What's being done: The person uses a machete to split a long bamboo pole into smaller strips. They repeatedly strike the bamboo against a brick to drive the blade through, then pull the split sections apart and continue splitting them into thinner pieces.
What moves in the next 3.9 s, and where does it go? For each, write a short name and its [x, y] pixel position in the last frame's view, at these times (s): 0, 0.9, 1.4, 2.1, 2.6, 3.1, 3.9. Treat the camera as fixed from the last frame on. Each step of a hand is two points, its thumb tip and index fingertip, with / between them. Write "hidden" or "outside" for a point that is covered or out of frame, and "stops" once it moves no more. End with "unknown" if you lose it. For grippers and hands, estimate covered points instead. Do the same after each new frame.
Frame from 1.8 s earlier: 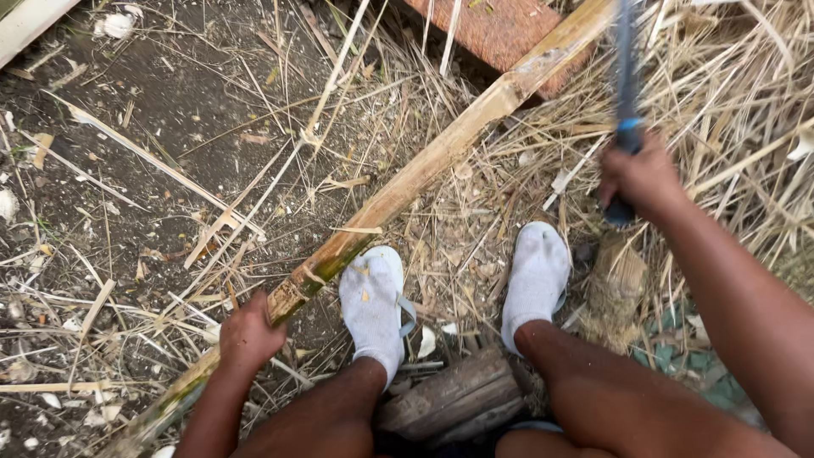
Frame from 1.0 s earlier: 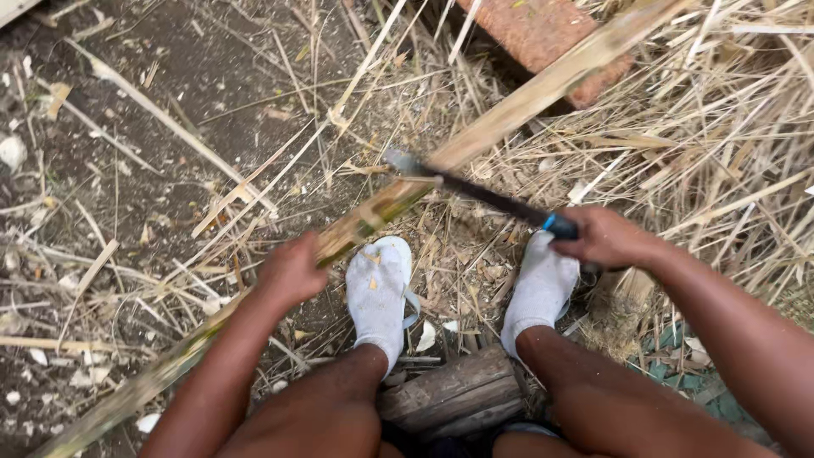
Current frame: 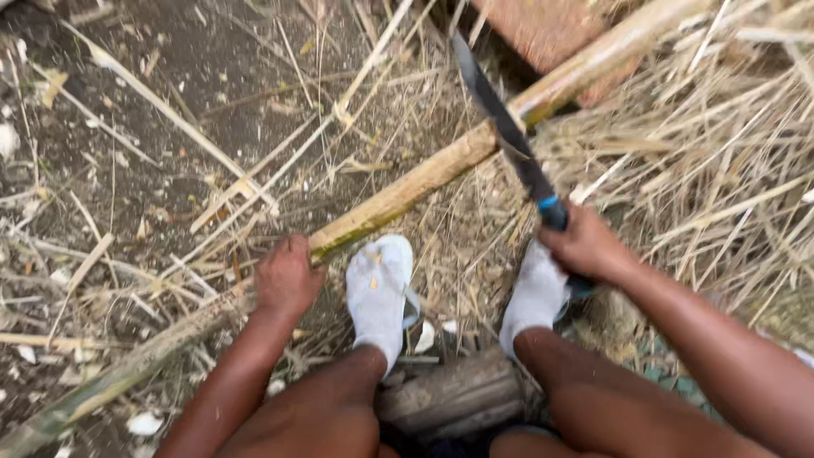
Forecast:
machete with black and blue handle: [524, 159] [474, 247] [550, 166] [562, 159] [566, 156] [636, 115] [653, 96]
shaved green and tan bamboo slat: [388, 204] [404, 196] [406, 193] [417, 188] [420, 184] [415, 175] [425, 160]
left hand: [320, 266]/[302, 248] [348, 260]/[325, 242] [304, 279]/[286, 255] [314, 285]/[303, 267] [319, 288]/[311, 256] [315, 276]/[303, 241] [313, 258]/[286, 252]
right hand: [543, 238]/[552, 232] [518, 295]/[523, 285] [564, 239]/[577, 235] [571, 236]/[583, 229] [586, 227]/[588, 217] [607, 186]/[618, 184] [601, 173]/[614, 168]

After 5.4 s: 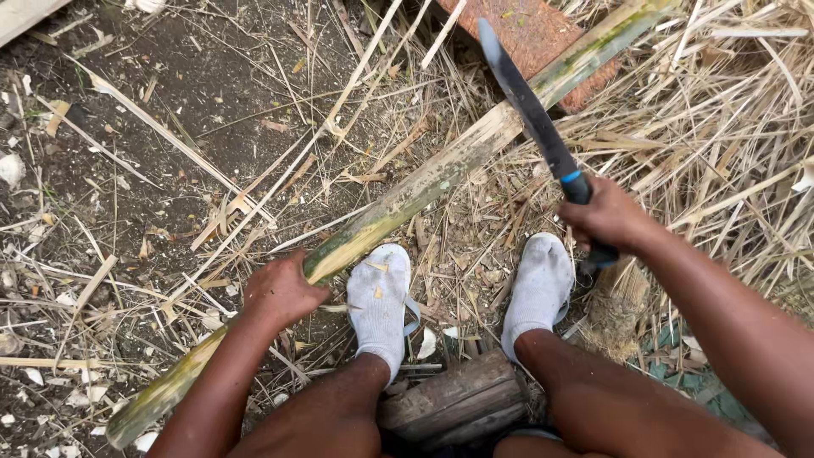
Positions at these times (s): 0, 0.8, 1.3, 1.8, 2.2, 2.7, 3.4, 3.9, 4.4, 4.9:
machete with black and blue handle: [549, 140] [628, 121] [549, 140] [616, 109] [575, 129] [624, 104] [580, 120] [531, 141] [496, 166] [525, 152]
shaved green and tan bamboo slat: [439, 176] [437, 182] [441, 166] [441, 160] [436, 167] [445, 146] [495, 107] [486, 116] [481, 111] [478, 122]
left hand: [322, 293]/[305, 273] [319, 297]/[304, 267] [318, 288]/[304, 267] [288, 301]/[270, 276] [291, 300]/[276, 284] [276, 297]/[251, 275] [299, 281]/[274, 264] [300, 265]/[291, 266] [310, 267]/[295, 254] [324, 272]/[306, 254]
right hand: [561, 215]/[570, 208] [586, 176]/[593, 178] [560, 210]/[564, 201] [596, 176]/[601, 176] [554, 205]/[564, 197] [591, 174]/[600, 170] [572, 189]/[584, 186] [530, 206]/[539, 197] [526, 230]/[529, 221] [532, 222]/[541, 222]

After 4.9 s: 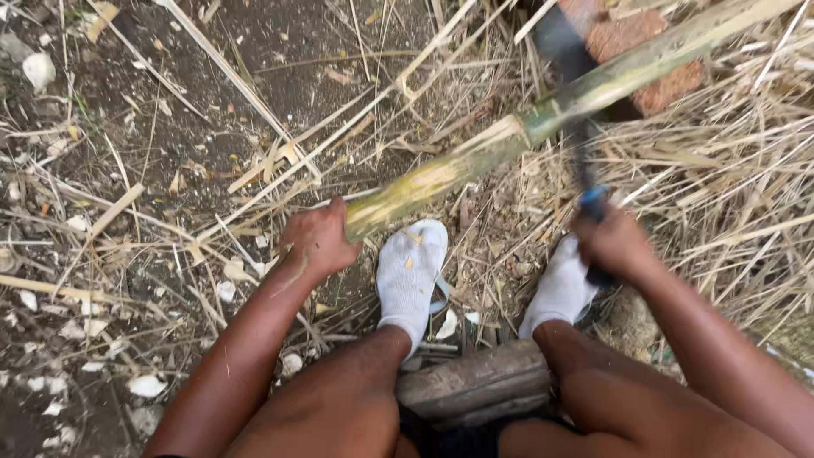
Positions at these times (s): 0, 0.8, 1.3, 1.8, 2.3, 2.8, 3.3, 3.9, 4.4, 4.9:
machete with black and blue handle: [580, 153] [566, 160] [535, 198] [583, 183] [708, 154] outside [665, 158] [688, 192] [647, 206] [674, 194]
shaved green and tan bamboo slat: [553, 112] [565, 95] [567, 106] [575, 111] [743, 114] outside outside outside hidden hidden
bunch of long thin bamboo strips: [412, 66] [412, 66] [412, 66] [412, 66] [412, 66] [412, 66] [412, 66] [412, 66] [412, 66] [452, 67]
left hand: [351, 244]/[334, 222] [348, 250]/[332, 228] [346, 259]/[342, 240] [346, 252]/[318, 218] [343, 267]/[312, 227] [403, 215]/[369, 168] [364, 147]/[314, 100] outside [391, 163]/[333, 84] [406, 123]/[403, 110]
right hand: [574, 227]/[581, 228] [568, 232]/[578, 234] [550, 263]/[555, 256] [579, 257]/[591, 256] [649, 212]/[657, 216] [734, 122]/[745, 121] [627, 222]/[636, 218] [647, 256]/[658, 250] [624, 266]/[632, 267] [638, 258]/[650, 260]

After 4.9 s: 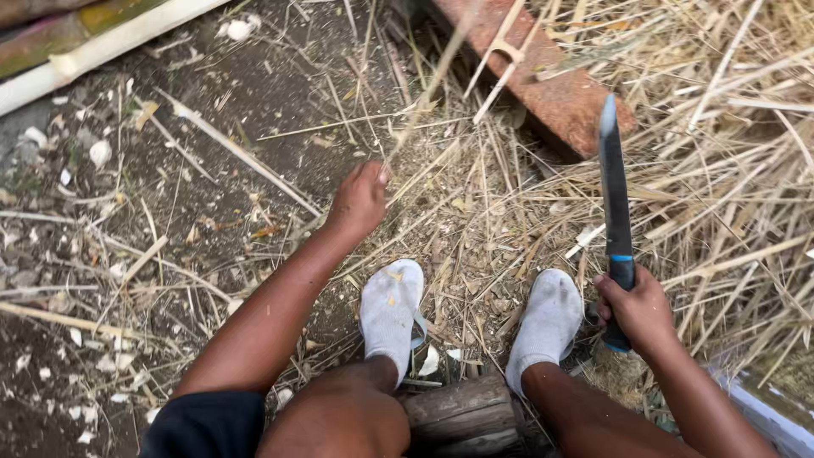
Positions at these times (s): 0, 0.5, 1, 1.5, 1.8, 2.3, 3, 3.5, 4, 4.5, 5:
machete with black and blue handle: [617, 219] [683, 230] [679, 216] outside outside [586, 177] outside outside outside [571, 178] [552, 184]
split bamboo slat, green outside and white inside: [70, 32] [70, 32] [70, 32] [70, 32] [70, 32] [70, 32] [70, 32] [70, 32] [176, 74] [257, 107] [371, 136]
bunch of long thin bamboo strips: [410, 127] [457, 201] [562, 114] [732, 171] [703, 290] hidden hidden hidden hidden hidden hidden
thin pale pointed bamboo strip: [239, 153] [239, 153] [239, 153] [239, 153] [239, 153] [239, 153] [239, 153] [155, 162] [295, 135] [328, 198] [328, 198]
left hand: [383, 173]/[381, 164] [574, 92]/[519, 55] [553, 165]/[544, 166] [712, 222]/[727, 217] [795, 264]/[773, 228] [258, 126]/[242, 121] [228, 175]/[158, 159] [198, 195]/[161, 182] [277, 173]/[244, 140] [251, 120]/[238, 106] [393, 179]/[350, 81]
right hand: [597, 278]/[609, 279] [636, 292]/[648, 295] [654, 289]/[656, 287] outside outside [608, 245]/[629, 240] [397, 70]/[406, 51] [364, 52]/[382, 32] [354, 60]/[372, 21] [579, 247]/[601, 223] [552, 253]/[570, 229]

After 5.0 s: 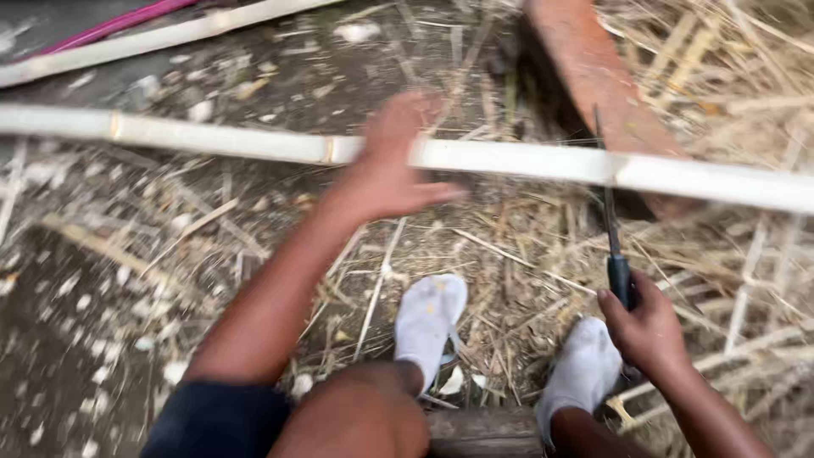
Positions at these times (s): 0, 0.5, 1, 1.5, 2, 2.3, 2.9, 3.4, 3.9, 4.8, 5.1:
machete with black and blue handle: [612, 229] [765, 187] outside outside outside [633, 222] [433, 209] [551, 164] [434, 218] [387, 215] [466, 200]
split bamboo slat, green outside and white inside: [445, 155] [497, 122] [586, 166] [609, 149] [635, 135] [640, 137] [616, 128] [575, 148] [555, 163] [543, 155] [537, 156]
left hand: [456, 198]/[433, 104] [348, 155]/[335, 129] [486, 207]/[463, 111] [437, 210]/[408, 188] [429, 202]/[420, 158] [433, 206]/[421, 166] [645, 150]/[632, 98] [623, 163]/[619, 123] [618, 170]/[625, 129] [620, 163]/[620, 118] [618, 163]/[613, 122]
right hand: [603, 299]/[625, 278] [718, 262]/[763, 247] [776, 276]/[792, 275] outside [772, 383]/outside [650, 281]/[648, 274] [456, 258]/[451, 257] [489, 246]/[482, 251] [438, 245]/[436, 256] [393, 257]/[392, 261] [423, 241]/[412, 255]

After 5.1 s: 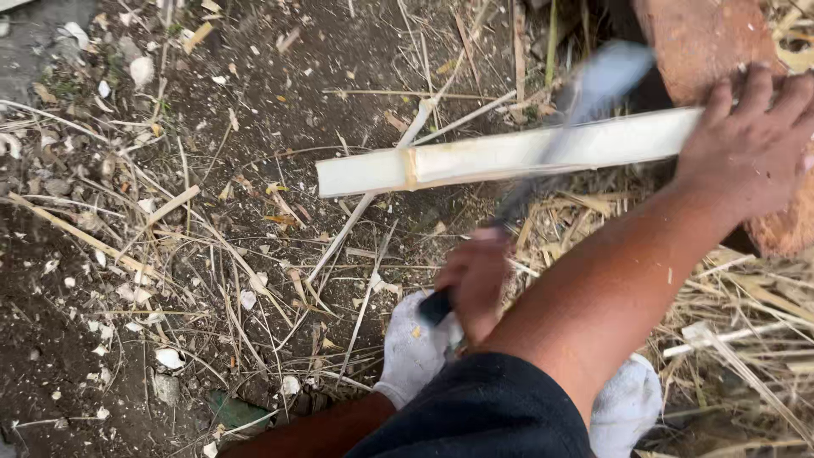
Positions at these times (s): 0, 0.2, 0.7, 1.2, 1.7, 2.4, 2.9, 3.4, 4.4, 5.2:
machete with black and blue handle: [528, 184] [415, 209] [454, 203] [570, 179] [623, 166] [577, 162] [305, 247] [674, 151] [466, 171] [437, 182]
split bamboo slat, green outside and white inside: [655, 135] [651, 138] [666, 134] [671, 140] [668, 137] [654, 127] [667, 130] [686, 147] [676, 141] [668, 148]
left hand: [803, 162]/outside outside [812, 137]/outside outside outside [810, 131]/outside [801, 138]/outside outside outside [799, 149]/[813, 124]
right hand: [459, 233]/[445, 244] [407, 246]/[402, 251] [454, 263]/[455, 265] [558, 231]/[549, 236] [553, 221]/[544, 227] [496, 240]/[485, 255] [336, 297]/[347, 298] [487, 248]/[484, 250] [473, 241]/[468, 242] [443, 244]/[438, 251]

